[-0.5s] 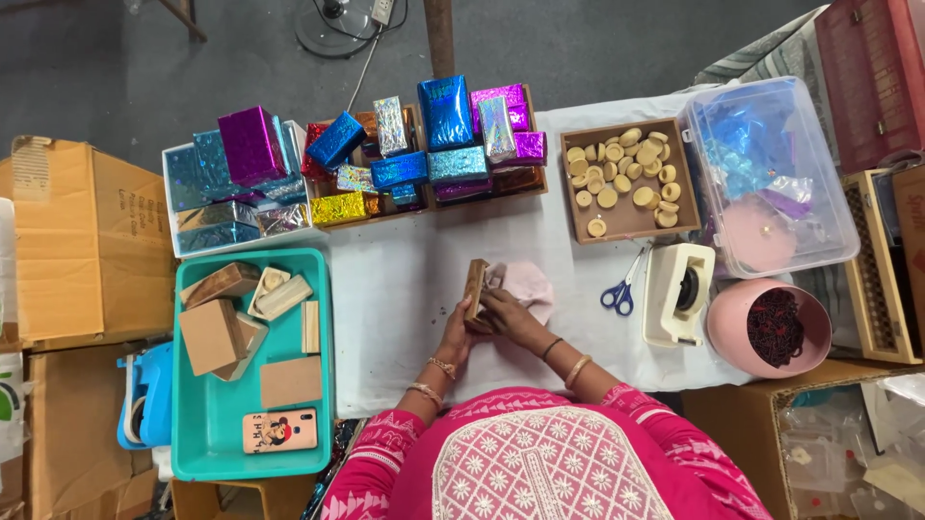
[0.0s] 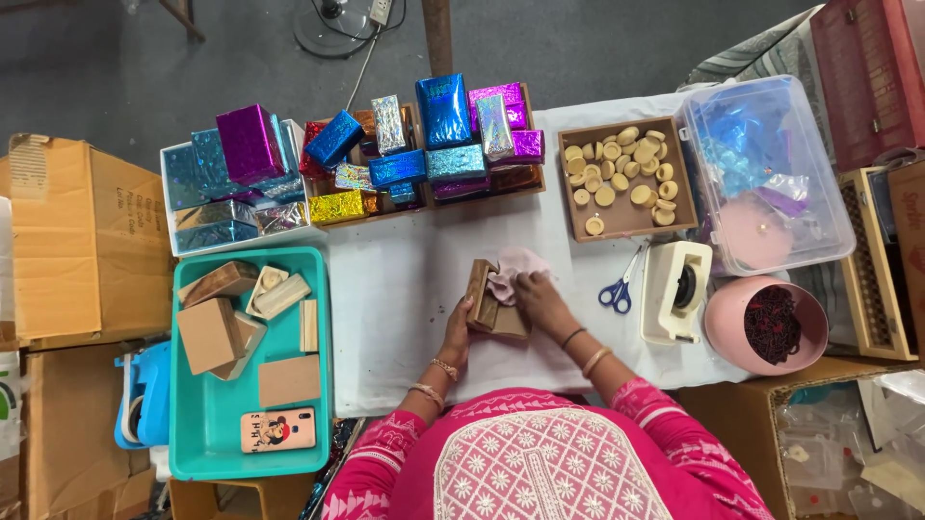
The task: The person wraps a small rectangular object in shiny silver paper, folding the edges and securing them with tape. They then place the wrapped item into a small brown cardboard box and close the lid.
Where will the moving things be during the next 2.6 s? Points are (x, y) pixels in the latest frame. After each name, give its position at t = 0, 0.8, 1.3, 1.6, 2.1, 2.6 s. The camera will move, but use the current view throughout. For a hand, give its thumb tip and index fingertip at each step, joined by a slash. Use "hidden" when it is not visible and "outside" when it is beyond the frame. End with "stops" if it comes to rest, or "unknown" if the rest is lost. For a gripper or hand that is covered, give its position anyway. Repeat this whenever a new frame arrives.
small brown hinged wooden box: (491, 305) (502, 304) (497, 301) (494, 281) (508, 281) (499, 277)
pale pink cloth: (515, 270) (544, 273) (541, 328) (568, 299) (568, 295) (562, 290)
left hand: (469, 298)/(481, 292) (477, 299)/(485, 296) (474, 308)/(464, 296) (485, 305)/(469, 301) (505, 305)/(475, 290) (489, 319)/(484, 305)
right hand: (520, 302)/(513, 285) (536, 299)/(543, 287) (534, 319)/(532, 323) (572, 312)/(583, 297) (571, 318)/(583, 296) (593, 327)/(593, 313)

